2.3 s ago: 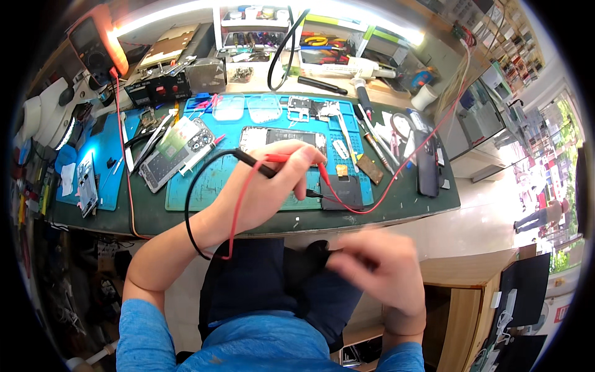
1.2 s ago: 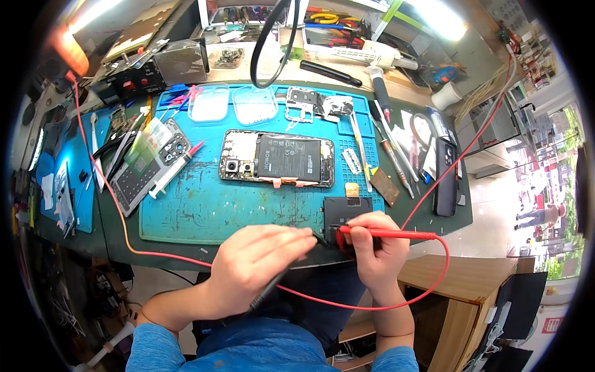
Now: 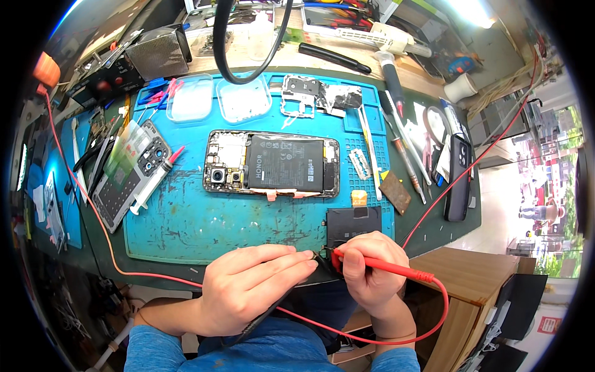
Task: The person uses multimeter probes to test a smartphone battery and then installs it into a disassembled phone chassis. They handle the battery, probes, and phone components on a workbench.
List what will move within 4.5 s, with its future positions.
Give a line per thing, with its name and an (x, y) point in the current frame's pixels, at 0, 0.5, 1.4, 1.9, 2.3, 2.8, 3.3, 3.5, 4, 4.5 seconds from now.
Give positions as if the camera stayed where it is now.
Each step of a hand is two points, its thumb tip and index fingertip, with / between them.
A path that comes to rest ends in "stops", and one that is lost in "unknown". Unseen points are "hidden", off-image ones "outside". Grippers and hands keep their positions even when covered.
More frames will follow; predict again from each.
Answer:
red multimeter probe: (383, 266) (383, 267) (383, 263) (371, 263) (367, 250) (379, 260) (378, 261) (372, 257) (361, 239) (359, 214)
black multimeter probe: (274, 305) (275, 305) (277, 296) (272, 295) (273, 284) (271, 296) (271, 297) (274, 290) (271, 277) (271, 261)
left hand: (293, 283)/(309, 263) (295, 281)/(309, 263) (291, 278)/(309, 260) (292, 273)/(304, 260) (295, 271)/(309, 259) (295, 275)/(308, 260) (294, 276)/(308, 258) (294, 272)/(307, 259) (295, 266)/(307, 256) (297, 257)/(307, 247)
right hand: (336, 248)/(346, 249) (340, 248)/(345, 250) (337, 245)/(346, 249) (334, 245)/(336, 251) (331, 239)/(339, 243) (337, 244)/(343, 247) (332, 244)/(341, 247) (332, 243)/(341, 247) (329, 232)/(336, 236) (326, 215)/(333, 215)

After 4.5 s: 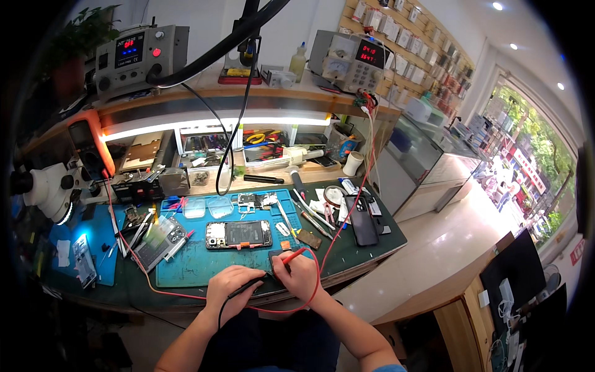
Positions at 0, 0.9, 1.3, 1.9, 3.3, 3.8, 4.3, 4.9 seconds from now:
red multimeter probe: (292, 257) (303, 269) stops
black multimeter probe: (244, 287) (247, 302) (253, 299) stops
right hand: (272, 260)/(278, 262) (278, 268)/(282, 271) (284, 265)/(286, 269) stops

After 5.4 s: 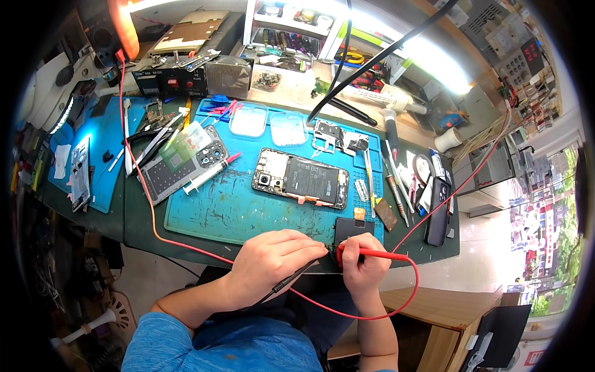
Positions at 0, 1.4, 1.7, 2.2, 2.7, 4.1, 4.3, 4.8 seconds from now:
red multimeter probe: (374, 253) (378, 248) (381, 245) (349, 308) (345, 309) (342, 305) (342, 307) (339, 314)
black multimeter probe: (297, 273) (294, 272) (293, 271) (308, 318) (330, 313) (328, 307) (328, 309) (323, 314)
left hand: (308, 264)/(321, 250) (311, 260)/(321, 249) (310, 261)/(321, 251) (312, 294)/(334, 278) (262, 202)/(279, 175) unknown
right hand: (347, 238)/(346, 246) (347, 235)/(348, 241) (351, 234)/(349, 238) (321, 301)/(327, 293) (316, 305)/(328, 299) (313, 300)/(328, 293) (314, 301)/(330, 294) (309, 306)/(323, 301)

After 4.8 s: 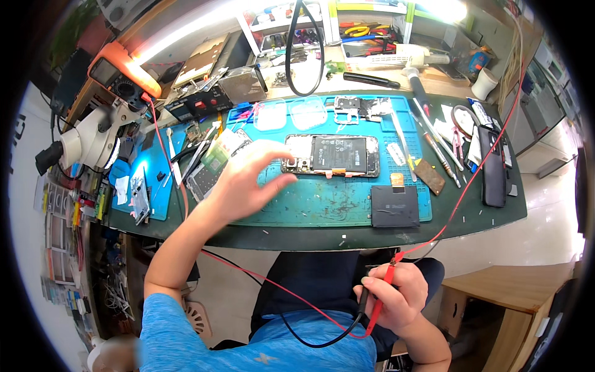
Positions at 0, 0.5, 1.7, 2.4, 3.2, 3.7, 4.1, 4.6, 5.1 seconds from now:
red multimeter probe: (382, 296) (378, 306) (421, 231) (415, 229) (409, 227) (405, 225) (404, 223) (402, 221) (400, 221)
black multimeter probe: (364, 296) (319, 295) (329, 269) (331, 268) (333, 257) (329, 256) stops
left hand: (288, 186)/(297, 164) (340, 286)/(357, 269) (344, 252)/(358, 232) (349, 250)/(359, 229) (350, 246)/(359, 232) stops
right hand: (352, 288)/(361, 280) (355, 293)/(367, 274) (379, 217)/(389, 220) unknown

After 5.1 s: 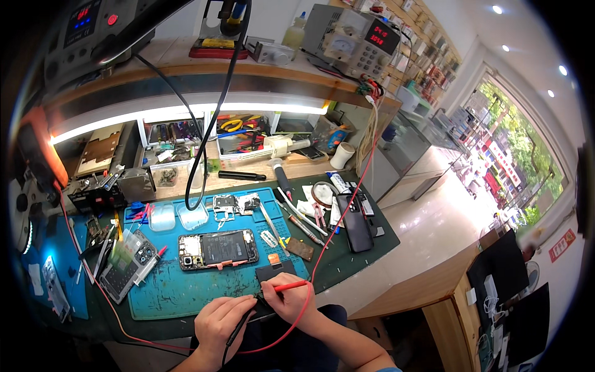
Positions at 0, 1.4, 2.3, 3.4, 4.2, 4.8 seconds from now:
red multimeter probe: (286, 286) (297, 277) (296, 274) (260, 270) (259, 282) (266, 280)
black multimeter probe: (240, 325) (248, 319) (249, 316) (231, 304) (228, 314) (229, 314)
left hand: (250, 314)/(253, 303) (256, 311)/(257, 297) (256, 309)/(258, 297) (239, 305)/(242, 295) (239, 309)/(243, 298) (243, 308)/(245, 298)
right hand: (262, 284)/(269, 289) (273, 278)/(277, 284) (271, 277)/(276, 280) (249, 275)/(260, 279) (249, 280)/(261, 284) (250, 280)/(263, 285)

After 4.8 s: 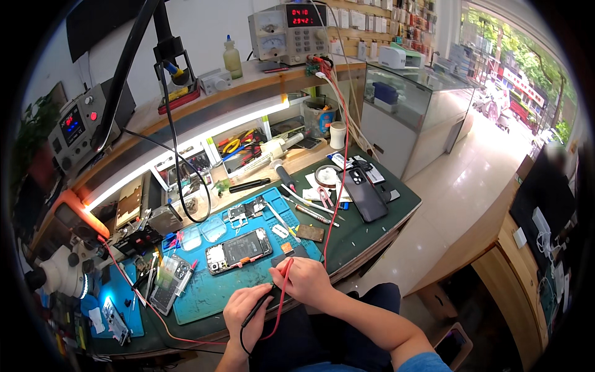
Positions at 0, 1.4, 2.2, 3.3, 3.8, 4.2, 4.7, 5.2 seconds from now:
red multimeter probe: (285, 270) (287, 268) (288, 268) (288, 268) (289, 268) (289, 268) (288, 268) (304, 261)

